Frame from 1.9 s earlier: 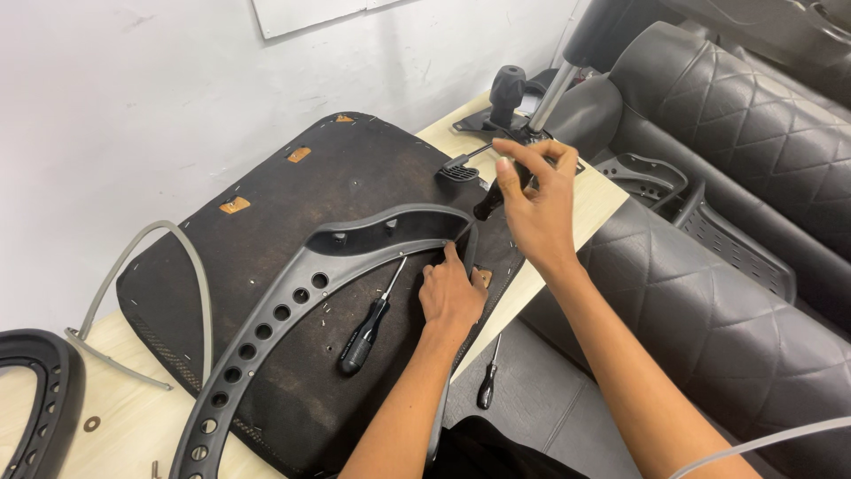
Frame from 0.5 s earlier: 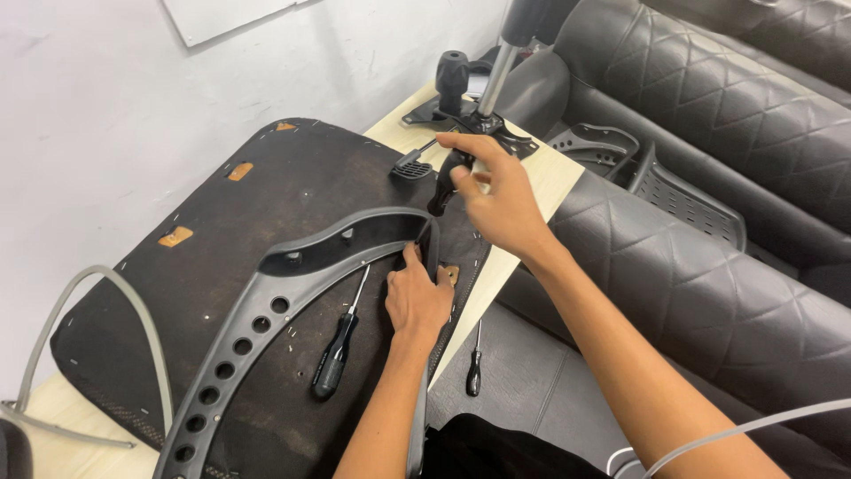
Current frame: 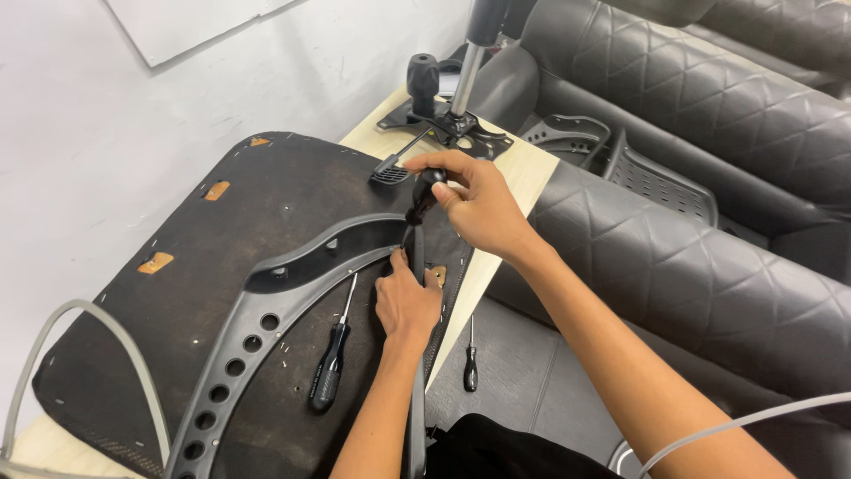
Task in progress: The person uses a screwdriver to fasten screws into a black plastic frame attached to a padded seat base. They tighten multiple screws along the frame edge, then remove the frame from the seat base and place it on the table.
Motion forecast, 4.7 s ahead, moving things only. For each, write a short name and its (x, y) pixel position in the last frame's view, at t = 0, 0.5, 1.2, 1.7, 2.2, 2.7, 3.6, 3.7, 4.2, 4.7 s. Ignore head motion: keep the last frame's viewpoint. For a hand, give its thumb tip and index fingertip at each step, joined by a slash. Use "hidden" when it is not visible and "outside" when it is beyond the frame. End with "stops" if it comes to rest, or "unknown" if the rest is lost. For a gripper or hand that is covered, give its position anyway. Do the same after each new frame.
large black-handled screwdriver: (419, 206) (419, 211) (441, 226) (444, 234) (438, 229) (436, 226) (442, 242) (443, 266) (440, 313) (453, 218)
left hand: (431, 275)/(396, 252) (429, 283)/(390, 255) (432, 302)/(412, 261) (434, 306)/(416, 263) (437, 310)/(417, 266) (438, 313)/(414, 267) (443, 313)/(423, 269) (451, 311)/(415, 268) (431, 277)/(403, 241) (457, 238)/(443, 250)
right hand: (435, 188)/(410, 166) (442, 193)/(427, 168) (463, 202)/(446, 178) (450, 202)/(453, 183) (455, 200)/(479, 183) (445, 195)/(468, 178) (462, 190)/(439, 196) (464, 213)/(443, 220) (453, 271)/(428, 260) (445, 246)/(437, 206)

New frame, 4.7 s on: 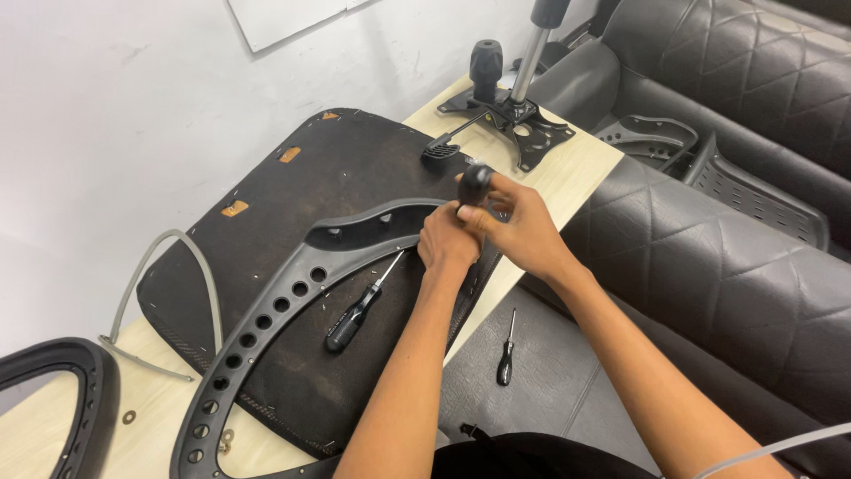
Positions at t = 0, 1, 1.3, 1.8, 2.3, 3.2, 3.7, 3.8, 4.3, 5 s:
large black-handled screwdriver: (473, 190) (492, 195) (495, 196) (486, 203) (484, 202) (486, 201) (485, 201) (485, 201) (485, 200) (484, 207)
left hand: (485, 217)/(472, 227) (473, 288)/(453, 240) (469, 287)/(451, 240) (474, 288)/(449, 239) (475, 284)/(446, 240) (473, 286)/(446, 242) (474, 286)/(447, 242) (473, 286)/(447, 242) (475, 289)/(449, 240) (478, 287)/(450, 249)
right hand: (462, 213)/(462, 179) (491, 199)/(509, 147) (501, 192)/(523, 143) (498, 170)/(504, 147) (503, 170)/(509, 146) (504, 166)/(508, 142) (504, 164)/(508, 142) (504, 165)/(508, 143) (487, 166)/(507, 142) (516, 133)/(510, 168)

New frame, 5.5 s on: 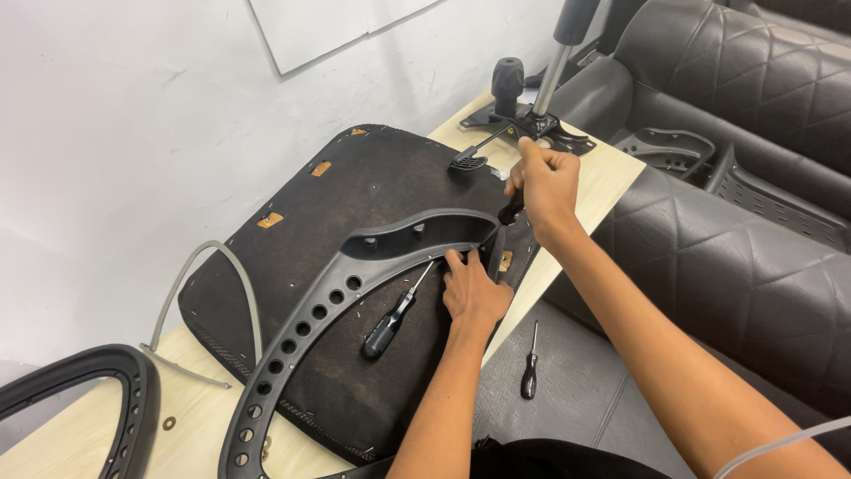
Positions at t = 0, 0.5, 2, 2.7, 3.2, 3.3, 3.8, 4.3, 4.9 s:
large black-handled screwdriver: (511, 212) (512, 217) (517, 203) (504, 199) (509, 196) (512, 199) (513, 197) (494, 194) (506, 199)
right hand: (524, 137)/(526, 183) (530, 153)/(538, 196) (526, 114)/(540, 164) (506, 127)/(497, 158) (529, 115)/(512, 154) (532, 119)/(515, 156) (531, 116)/(517, 151) (488, 115)/(483, 154) (527, 115)/(522, 154)

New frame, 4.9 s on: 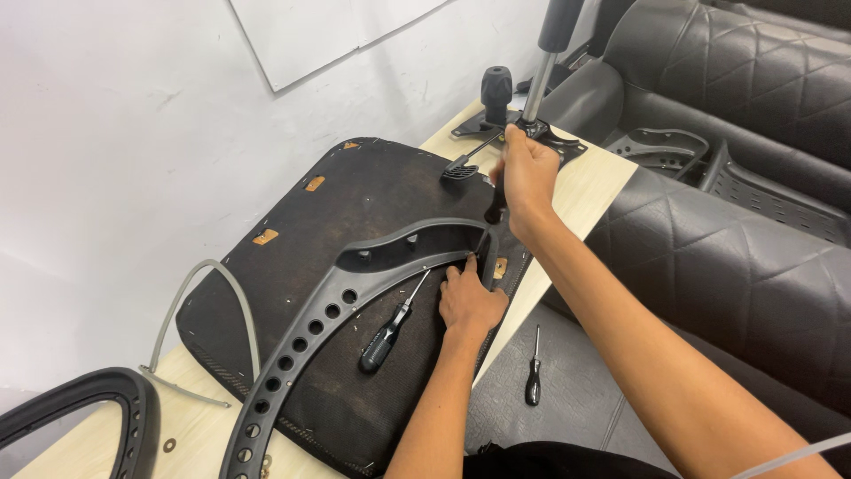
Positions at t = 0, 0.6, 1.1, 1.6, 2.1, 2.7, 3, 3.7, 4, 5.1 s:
large black-handled screwdriver: (496, 206) (488, 223) (489, 219) (500, 210) stops
right hand: (512, 122)/(509, 161) (459, 165)/(487, 206) (491, 160)/(484, 192) (475, 165)/(522, 158) (490, 181)/(489, 146) (503, 176)/(497, 144) (494, 169)/(499, 151) (486, 178)/(489, 146) (503, 173)/(498, 137) (505, 177)/(492, 147)

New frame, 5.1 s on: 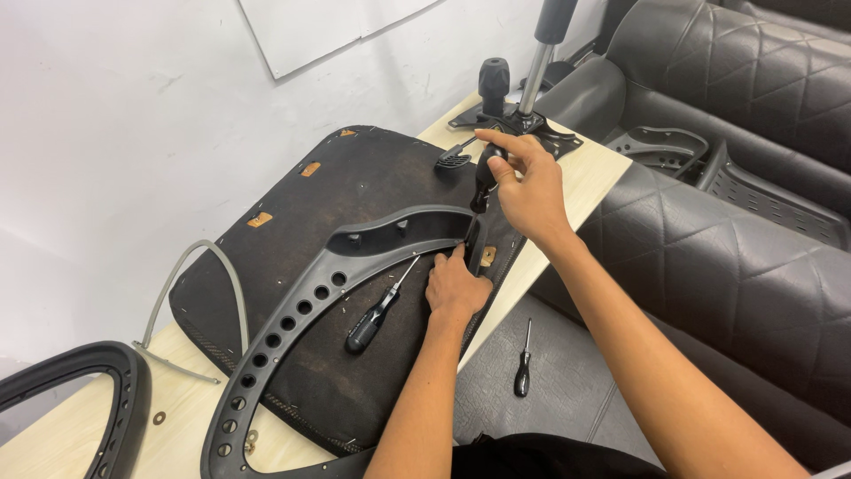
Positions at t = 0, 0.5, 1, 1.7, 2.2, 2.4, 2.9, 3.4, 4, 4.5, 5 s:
left hand: (482, 287)/(456, 245) (484, 288)/(457, 245) (482, 288)/(455, 243) (483, 290)/(454, 244) (479, 290)/(457, 243) (490, 291)/(478, 234) (499, 322)/(477, 260) (501, 320)/(478, 246) (508, 326)/(480, 249) (504, 322)/(477, 260) (505, 321)/(479, 261)
right hand: (491, 163)/(480, 132) (475, 162)/(477, 143) (481, 165)/(481, 143) (480, 169)/(479, 151) (478, 172)/(483, 153) (483, 173)/(488, 154) (500, 178)/(496, 144) (495, 179)/(482, 145) (489, 171)/(481, 136) (494, 163)/(482, 133) (490, 166)/(486, 144)

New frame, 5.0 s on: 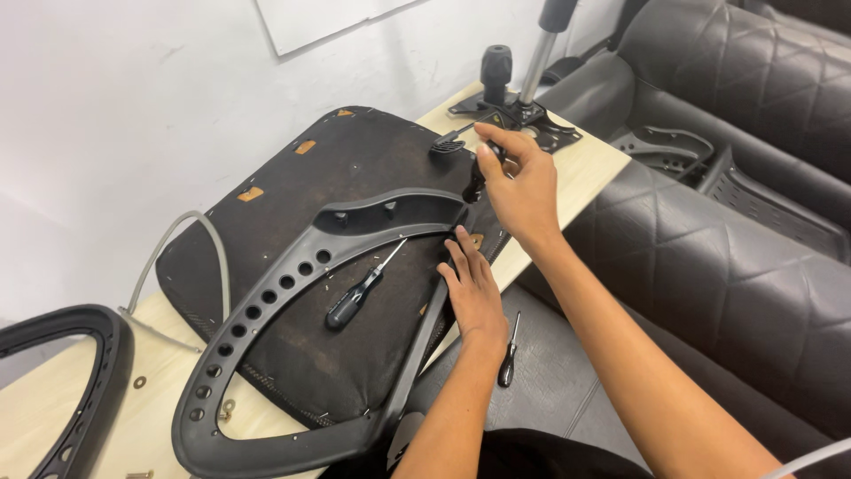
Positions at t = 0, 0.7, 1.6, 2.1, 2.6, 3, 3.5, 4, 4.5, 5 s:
left hand: (490, 310)/(469, 248) (487, 290)/(456, 228) (479, 289)/(451, 230) (477, 289)/(451, 231) (480, 293)/(451, 232) (479, 297)/(449, 234) (476, 293)/(448, 254) stops
right hand: (481, 150)/(479, 127) (484, 151)/(471, 125) (485, 155)/(487, 123) (469, 163)/(476, 148) (463, 162)/(463, 142) (489, 152)/(493, 125) (499, 144)/(494, 138) (500, 129)/(488, 153) (540, 121)/(505, 158) (543, 118)/(513, 152)

